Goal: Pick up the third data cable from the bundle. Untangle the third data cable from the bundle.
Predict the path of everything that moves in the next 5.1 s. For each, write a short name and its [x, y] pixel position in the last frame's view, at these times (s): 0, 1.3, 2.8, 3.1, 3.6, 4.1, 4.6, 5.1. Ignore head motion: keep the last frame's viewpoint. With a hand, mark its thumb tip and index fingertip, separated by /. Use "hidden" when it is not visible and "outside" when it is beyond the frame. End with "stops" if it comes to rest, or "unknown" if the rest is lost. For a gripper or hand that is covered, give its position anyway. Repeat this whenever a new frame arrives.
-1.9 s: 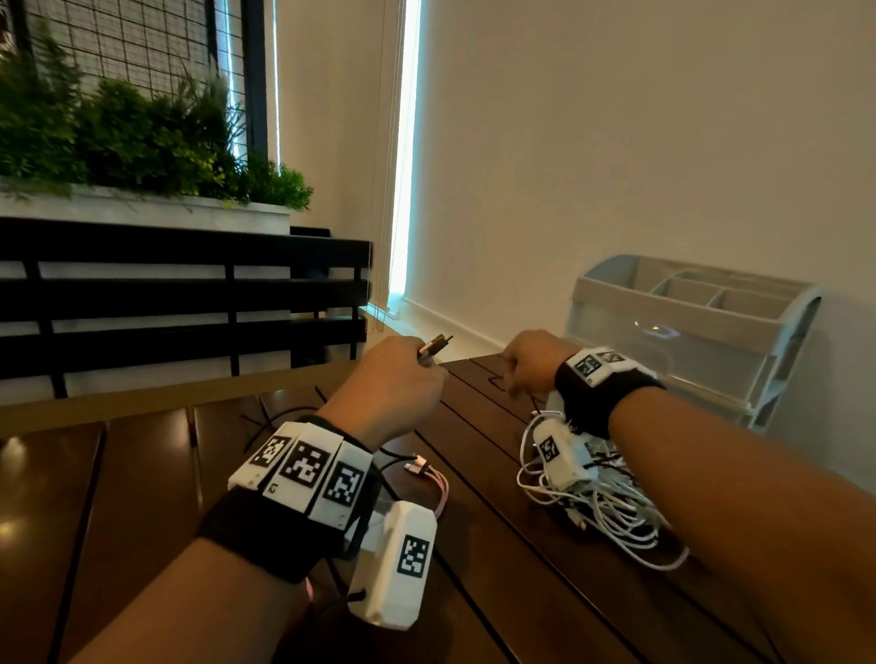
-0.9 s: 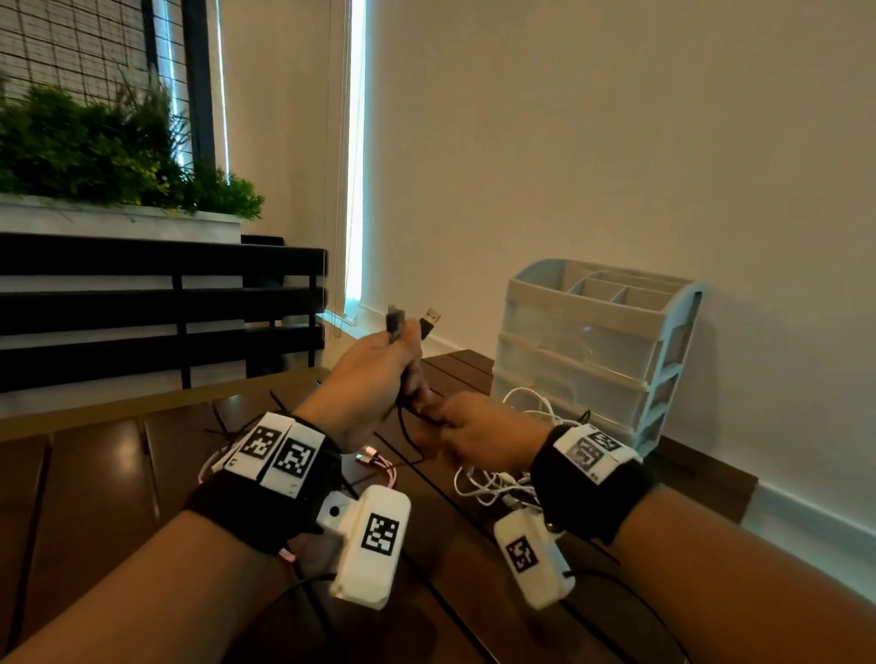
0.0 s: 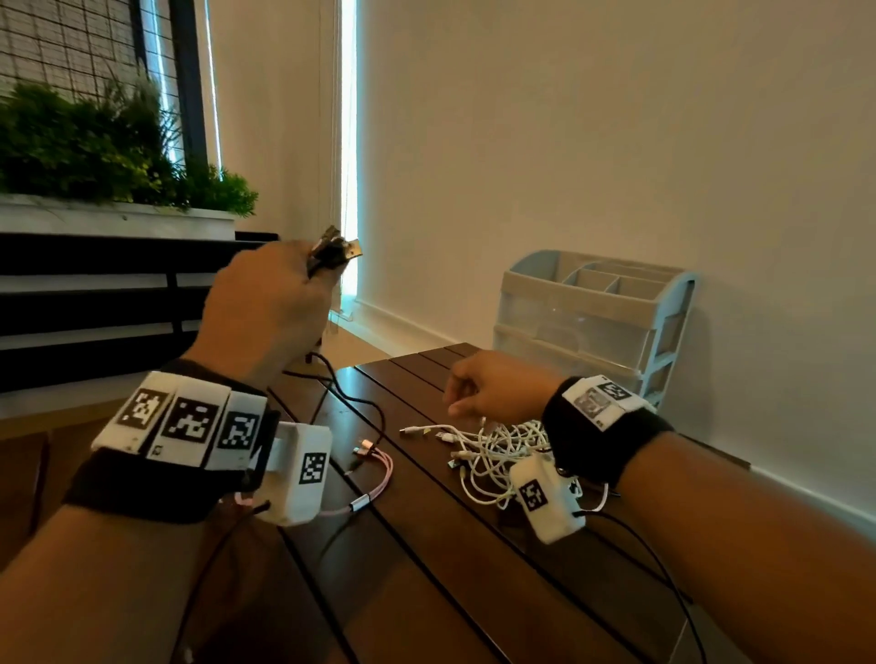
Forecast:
bunch of black, pink and white data cables: [330, 255] [386, 329] [318, 280] [290, 239] [368, 269] [421, 351] [412, 360] [422, 375]
tangled bundle of white cables: [504, 456] [504, 456] [492, 475] [498, 458] [497, 417] [484, 458] [502, 435] [521, 456]
left hand: [344, 243]/[331, 282] [395, 330]/[382, 365] [335, 273]/[348, 301] [310, 227]/[330, 271] [384, 262]/[388, 293] [450, 370]/[432, 370] [426, 368]/[410, 392] [420, 381]/[409, 389]
right hand: [448, 408]/[448, 402] [456, 384]/[445, 389] [446, 402]/[450, 410] [467, 388]/[479, 400] [501, 342]/[499, 344] [455, 393]/[459, 394] [518, 344]/[521, 347] [517, 373]/[519, 374]

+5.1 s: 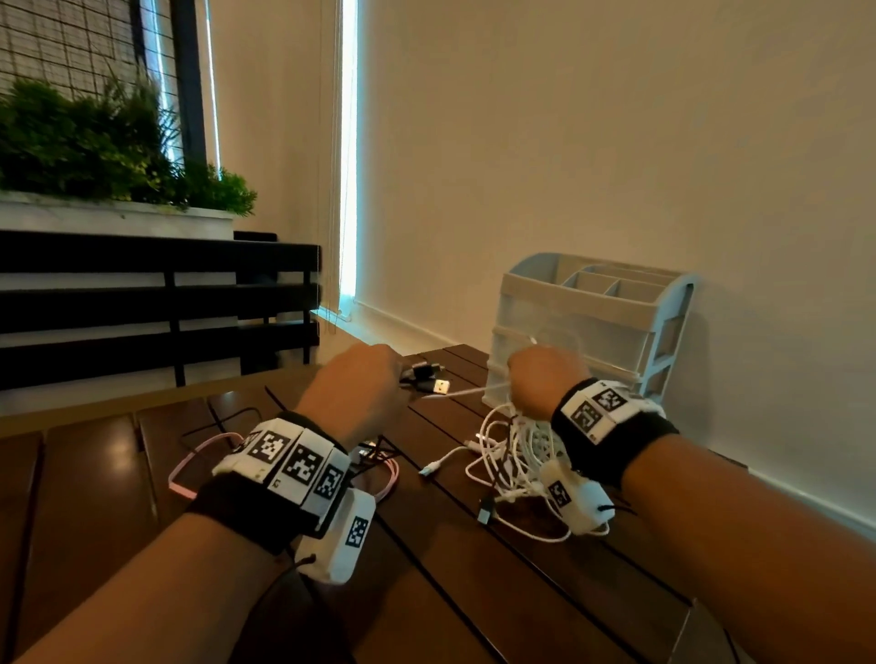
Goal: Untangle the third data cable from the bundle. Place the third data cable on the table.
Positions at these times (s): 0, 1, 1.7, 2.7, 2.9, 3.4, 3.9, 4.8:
bunch of black, pink and white data cables: [422, 376] [412, 371] [397, 357] [454, 396] [449, 371] [446, 404] [458, 392] [438, 390]
tangled bundle of white cables: [520, 459] [536, 473] [499, 451] [488, 481] [486, 418] [495, 454] [475, 479] [489, 463]
left hand: [419, 382]/[409, 390] [394, 371]/[394, 374] [385, 361]/[382, 365] [437, 406]/[443, 420] [435, 384]/[443, 395] [424, 410]/[429, 418] [444, 402]/[435, 419] [419, 401]/[425, 407]
right hand: [516, 376]/[518, 377] [548, 411]/[550, 416] [531, 406]/[527, 416] [480, 422]/[478, 418] [504, 361]/[497, 361] [510, 426]/[497, 399] [485, 449]/[477, 444] [530, 424]/[505, 404]

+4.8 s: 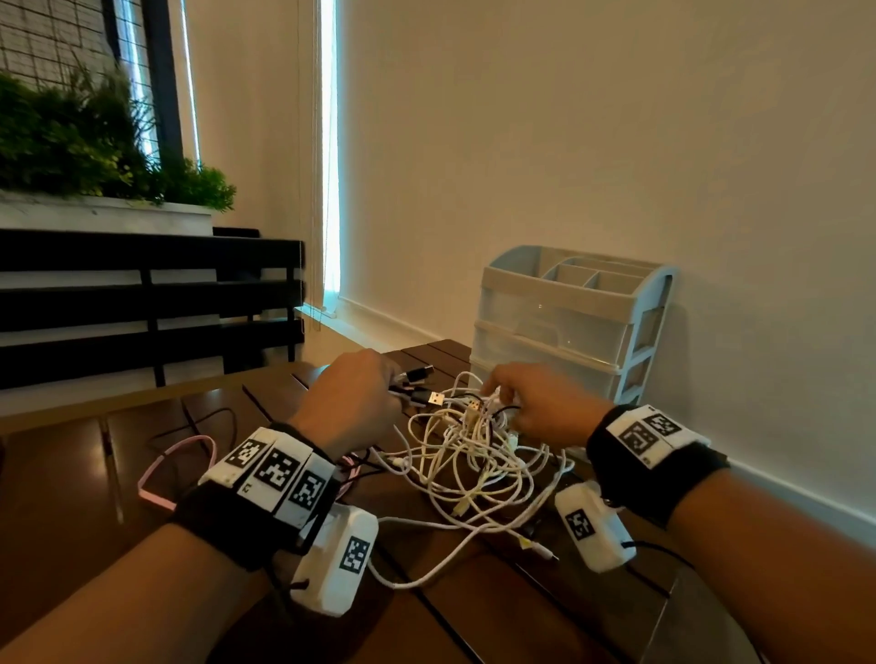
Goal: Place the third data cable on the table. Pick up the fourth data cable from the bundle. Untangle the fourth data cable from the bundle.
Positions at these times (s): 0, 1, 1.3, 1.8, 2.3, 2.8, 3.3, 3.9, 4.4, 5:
bunch of black, pink and white data cables: [415, 386] [434, 403] [426, 397] [376, 348] [348, 345] [373, 356] [351, 346] [382, 347] [350, 342] [340, 349]
tangled bundle of white cables: [469, 459] [488, 455] [474, 462] [469, 426] [472, 416] [470, 435] [475, 429] [475, 441] [467, 430] [489, 432]
left hand: [395, 398]/[401, 404] [407, 408]/[415, 421] [400, 397]/[405, 410] [361, 364]/[363, 369] [334, 359]/[330, 369] [358, 369]/[361, 378] [338, 361]/[338, 374] [368, 358]/[368, 366] [339, 355]/[337, 367] [323, 361]/[322, 370]
right hand: [509, 419]/[484, 398] [495, 388]/[497, 384] [489, 393]/[499, 407] [488, 411]/[469, 408] [501, 400]/[491, 403] [480, 425]/[472, 410] [511, 414]/[493, 398] [448, 397]/[458, 396] [464, 399]/[476, 394] [484, 372]/[494, 377]

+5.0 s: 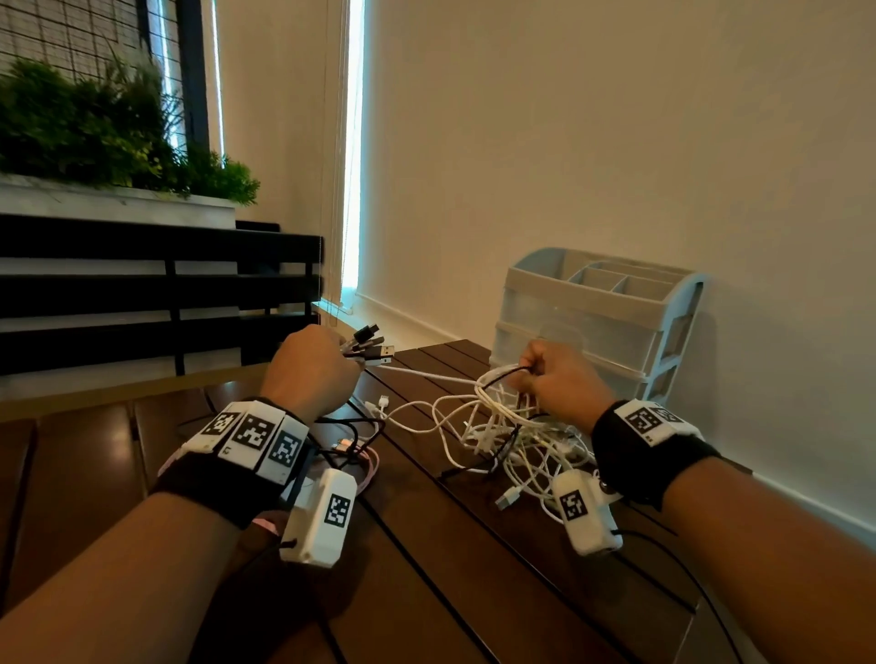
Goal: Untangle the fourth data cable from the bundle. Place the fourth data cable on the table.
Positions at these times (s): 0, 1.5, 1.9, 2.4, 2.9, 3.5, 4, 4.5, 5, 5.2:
bunch of black, pink and white data cables: [365, 345] [335, 283] [302, 277] [291, 255] [307, 264] [403, 275] [439, 321] [385, 280] [407, 277] [397, 267]
tangled bundle of white cables: [513, 435] [516, 468] stops
left hand: [349, 357]/[347, 366] [329, 301]/[326, 310] [291, 298]/[285, 302] [301, 279]/[282, 292] [337, 274]/[332, 295] [412, 316]/[407, 332] [363, 370]/[340, 377] [231, 200]/[191, 213] [397, 398]/[388, 304] [395, 364]/[395, 279]
right hand: [508, 375]/[518, 379] [525, 358]/[529, 374] [461, 359]/[472, 360] [391, 408]/[391, 404] [317, 314]/[307, 275] [390, 241]/[371, 282] [537, 231]/[531, 271] [535, 258]/[530, 290] [376, 274]/[383, 315] [362, 259]/[367, 309]

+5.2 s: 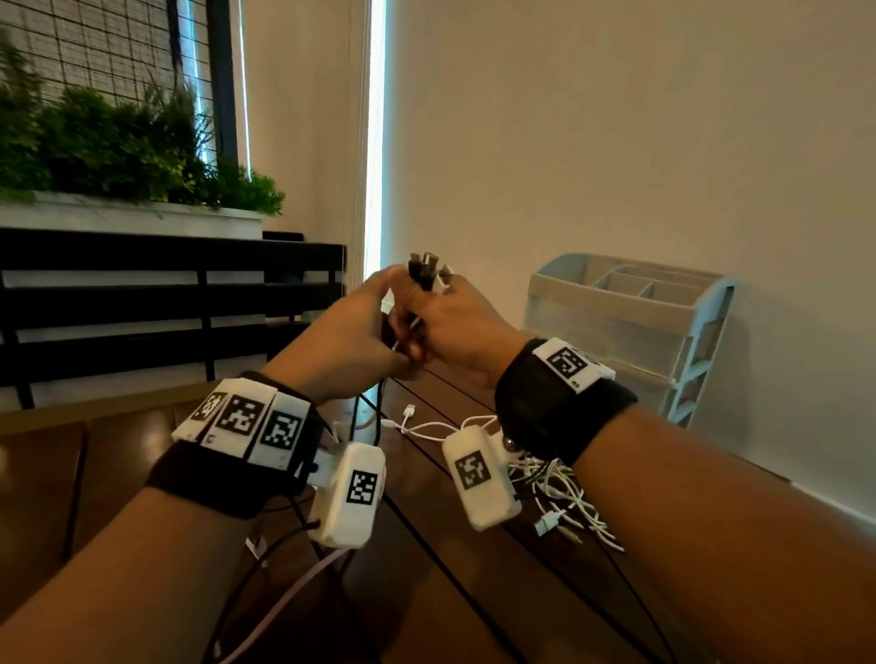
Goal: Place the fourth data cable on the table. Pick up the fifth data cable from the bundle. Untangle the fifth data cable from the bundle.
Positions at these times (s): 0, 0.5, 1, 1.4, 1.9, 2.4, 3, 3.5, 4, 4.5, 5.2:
bunch of black, pink and white data cables: [426, 277] [401, 313] [373, 303] [355, 296] [363, 307] [328, 312] [347, 310] [415, 347] [424, 358] [361, 337] [389, 344]
tangled bundle of white cables: [547, 482] [547, 482] [547, 482] [517, 460] [526, 460] [525, 467] [563, 479] stops
left hand: [423, 370]/[422, 288] [379, 344]/[386, 359] [360, 323]/[368, 346] [376, 319]/[380, 340] [390, 288]/[422, 338] [363, 282]/[364, 336] [373, 308]/[380, 343] [440, 349]/[439, 381] [456, 381]/[451, 405] [414, 352]/[399, 370] [426, 397]/[407, 385]
right hand: [392, 269]/[397, 318] [363, 322]/[367, 340] [403, 442]/[417, 431] [444, 341]/[433, 348] [426, 377]/[425, 380] [423, 383]/[433, 398] [452, 387]/[462, 400] [445, 385]/[450, 387] [453, 399]/[472, 408] [464, 448]/[477, 439] [402, 331]/[405, 300]

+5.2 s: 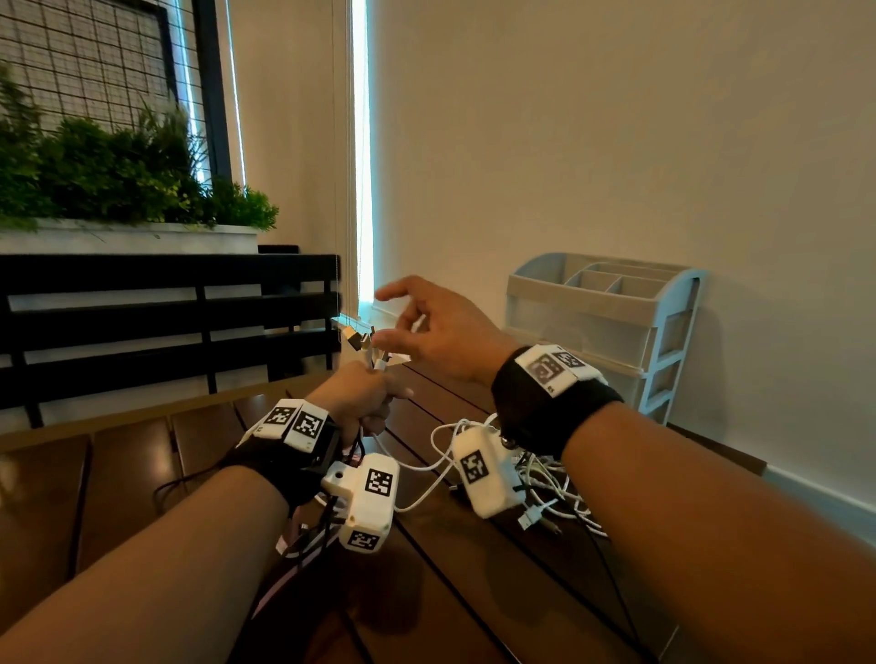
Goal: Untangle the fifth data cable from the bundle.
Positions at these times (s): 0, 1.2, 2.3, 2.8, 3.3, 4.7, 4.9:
bunch of black, pink and white data cables: [367, 346] [355, 308] [389, 349] [375, 316] [444, 354] [462, 344] [470, 344]
tangled bundle of white cables: [527, 472] [527, 472] [527, 472] [528, 473] [514, 468] [504, 460] [486, 468]
left hand: [405, 395]/[385, 384] [401, 305]/[371, 337] [378, 363]/[367, 364] [385, 335]/[363, 340] [454, 377]/[433, 385] [462, 378]/[448, 371] [465, 367]/[451, 362]
right hand: [372, 333]/[376, 305] [390, 436]/[381, 407] [448, 393]/[448, 397] [471, 397]/[482, 402] [460, 377]/[468, 384] [478, 383]/[480, 389] [479, 407]/[485, 400]

